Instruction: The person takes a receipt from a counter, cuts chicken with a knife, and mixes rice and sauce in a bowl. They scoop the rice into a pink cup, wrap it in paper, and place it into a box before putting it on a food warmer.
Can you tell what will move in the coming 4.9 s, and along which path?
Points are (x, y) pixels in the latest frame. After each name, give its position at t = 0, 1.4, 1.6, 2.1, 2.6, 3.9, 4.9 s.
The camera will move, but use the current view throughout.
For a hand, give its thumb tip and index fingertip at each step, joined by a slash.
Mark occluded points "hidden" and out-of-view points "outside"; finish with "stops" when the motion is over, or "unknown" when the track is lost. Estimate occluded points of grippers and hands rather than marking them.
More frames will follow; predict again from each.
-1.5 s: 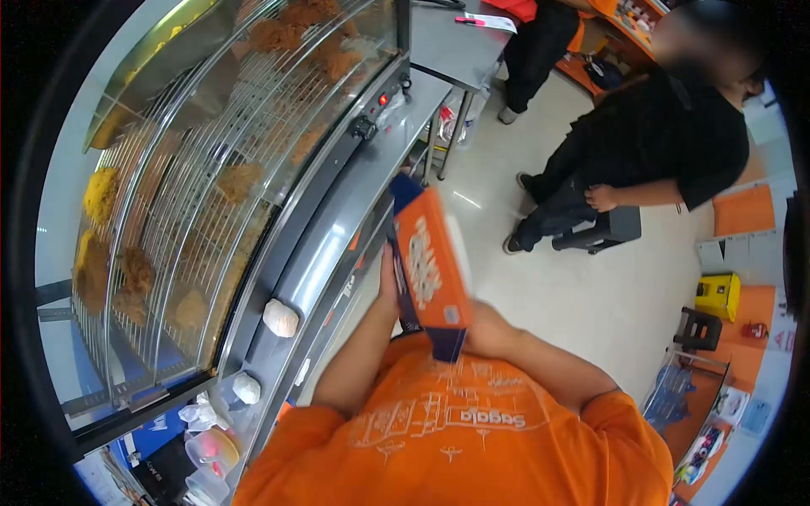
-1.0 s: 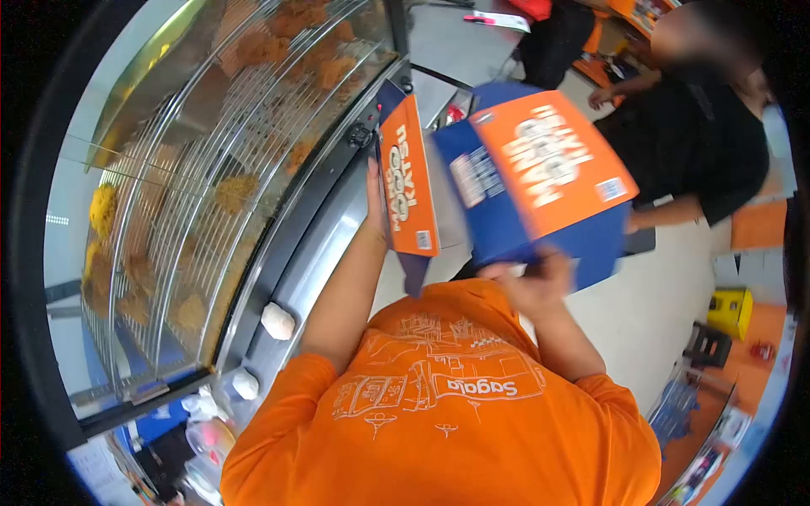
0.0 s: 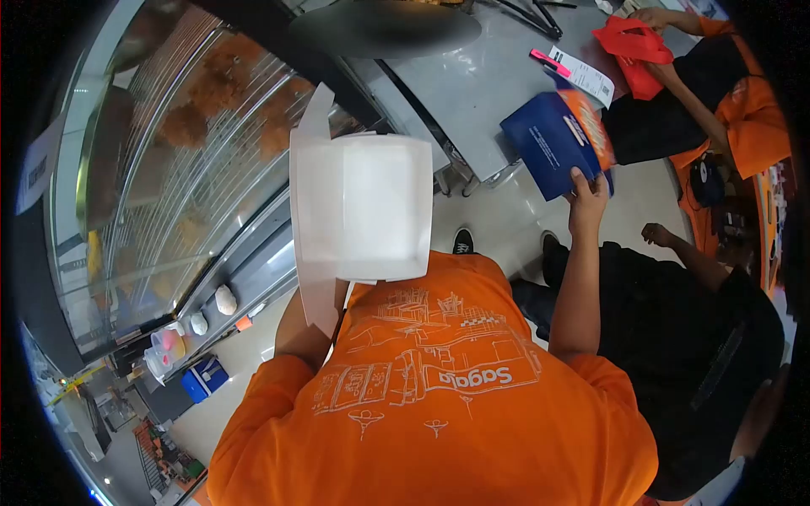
orange and blue takeaway box: (367, 209) (421, 89) (421, 89) (421, 89) (421, 89) (405, 105) (406, 98)
orange and blue takeaway box: (561, 142) (628, 156) (575, 162) (574, 70) (474, 29) stops
left hand: (316, 169)/(393, 167) (514, 139)/(515, 136) (511, 163)/(511, 146) (491, 192)/(499, 159) (499, 138)/(492, 118) (454, 121)/(456, 120) (460, 114)/(446, 85)
right hand: (572, 170)/(582, 163) (640, 202)/(623, 172) (603, 187)/(591, 173) (536, 141)/(562, 132) (533, 75)/(519, 37) (396, 67)/(398, 65) (486, 19)/outside

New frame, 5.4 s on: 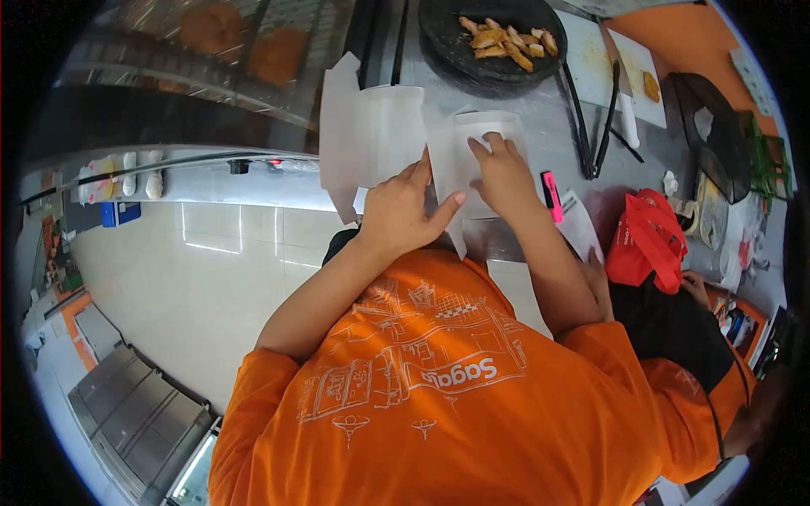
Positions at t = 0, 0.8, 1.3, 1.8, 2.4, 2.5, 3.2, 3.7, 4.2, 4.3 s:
orange and blue takeaway box: (377, 137) (370, 138) (370, 136) (375, 137) (378, 156) stops
orange and blue takeaway box: (478, 164) (465, 152) (463, 156) (466, 152) (457, 149) stops
paper-wrapped rice ball: (154, 182) (154, 182) (154, 182) (154, 182) (154, 182) (154, 182) (154, 182) (154, 188) (172, 221) (188, 246)
left hand: (461, 197)/(433, 154) (409, 168)/(404, 151) (411, 164)/(405, 148) (434, 157)/(420, 135) (306, 197)/(301, 177) (272, 204)/(280, 195) (138, 206)/(146, 206) (151, 188)/(156, 187) (172, 232)/(172, 210) (184, 264)/(185, 224)
right hand: (478, 178)/(477, 139) (459, 93)/(465, 94) (464, 102)/(467, 103) (473, 96)/(468, 93) (533, 128)/(533, 124) (536, 129)/(534, 125) (520, 234)/(527, 217) (347, 309)/(368, 285) (191, 281)/(187, 253) (187, 290)/(185, 244)

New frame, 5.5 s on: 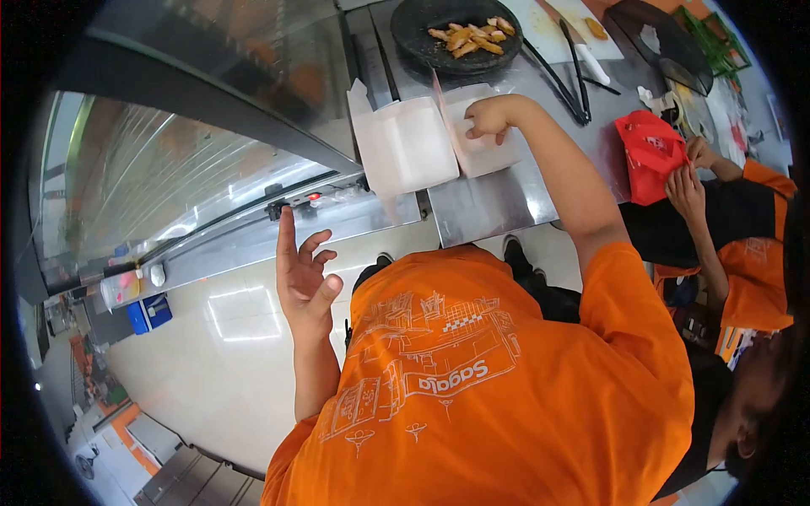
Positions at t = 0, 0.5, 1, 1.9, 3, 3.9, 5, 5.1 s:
paper-wrapped rice ball: (157, 273) (157, 273) (157, 273) (178, 284) hidden hidden hidden hidden
left hand: (342, 280)/(288, 214) (231, 281)/(189, 255) (173, 291)/(170, 294) (182, 284)/(182, 279) (408, 172)/(410, 120) (324, 245)/(334, 227) (71, 333)/(64, 325) (47, 352)/(42, 349)
right hand: (466, 137)/(471, 123) (481, 152)/(463, 113) (532, 146)/(554, 122) (387, 291)/(405, 275) (597, 202)/(607, 186) (616, 187)/(616, 176) unknown

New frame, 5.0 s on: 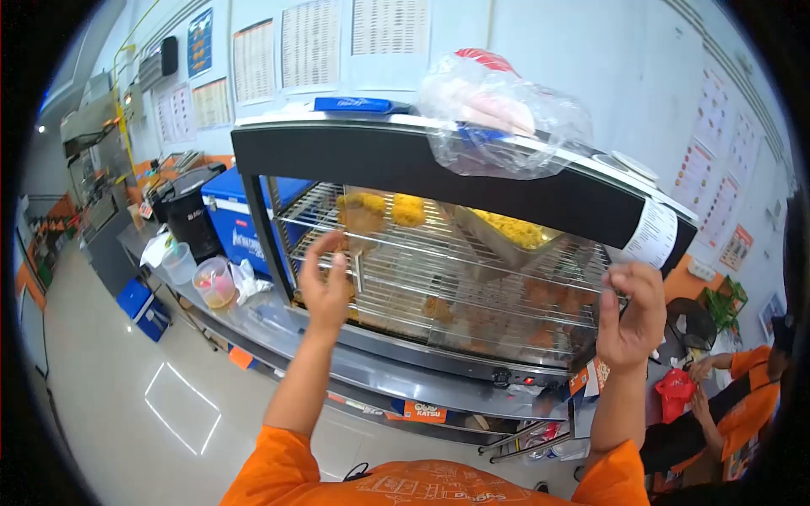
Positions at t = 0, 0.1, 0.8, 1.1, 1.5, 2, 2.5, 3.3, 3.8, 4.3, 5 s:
flat blue and yellow packet: (361, 106) (361, 106) (365, 89) (351, 91) (303, 63) (330, 45) (384, 107) stops
small translucent plastic bag: hidden hidden hidden hidden (309, 96) (309, 96) (318, 100) (307, 49) (335, 48) (384, 209) (208, 268)
left hand: (343, 254)/(335, 234) (322, 194)/(320, 179) (339, 123)/(343, 92) (332, 134)/(336, 111) (271, 112)/(270, 89) (308, 62)/(307, 49) (306, 110)/(287, 108) (295, 3)/outside (290, 31)/(298, 21) (309, 160)/(337, 155) (197, 247)/(215, 216)
right hand: (609, 289)/(619, 276) (622, 256)/(633, 240) (619, 279)/(626, 268) (592, 277)/(598, 263) (594, 287)/(600, 274) (619, 318)/(627, 307) (609, 340)/(616, 328) (606, 354)/(613, 344) (513, 332)/(525, 306) (427, 262)/(437, 234) (328, 186)/(314, 193)

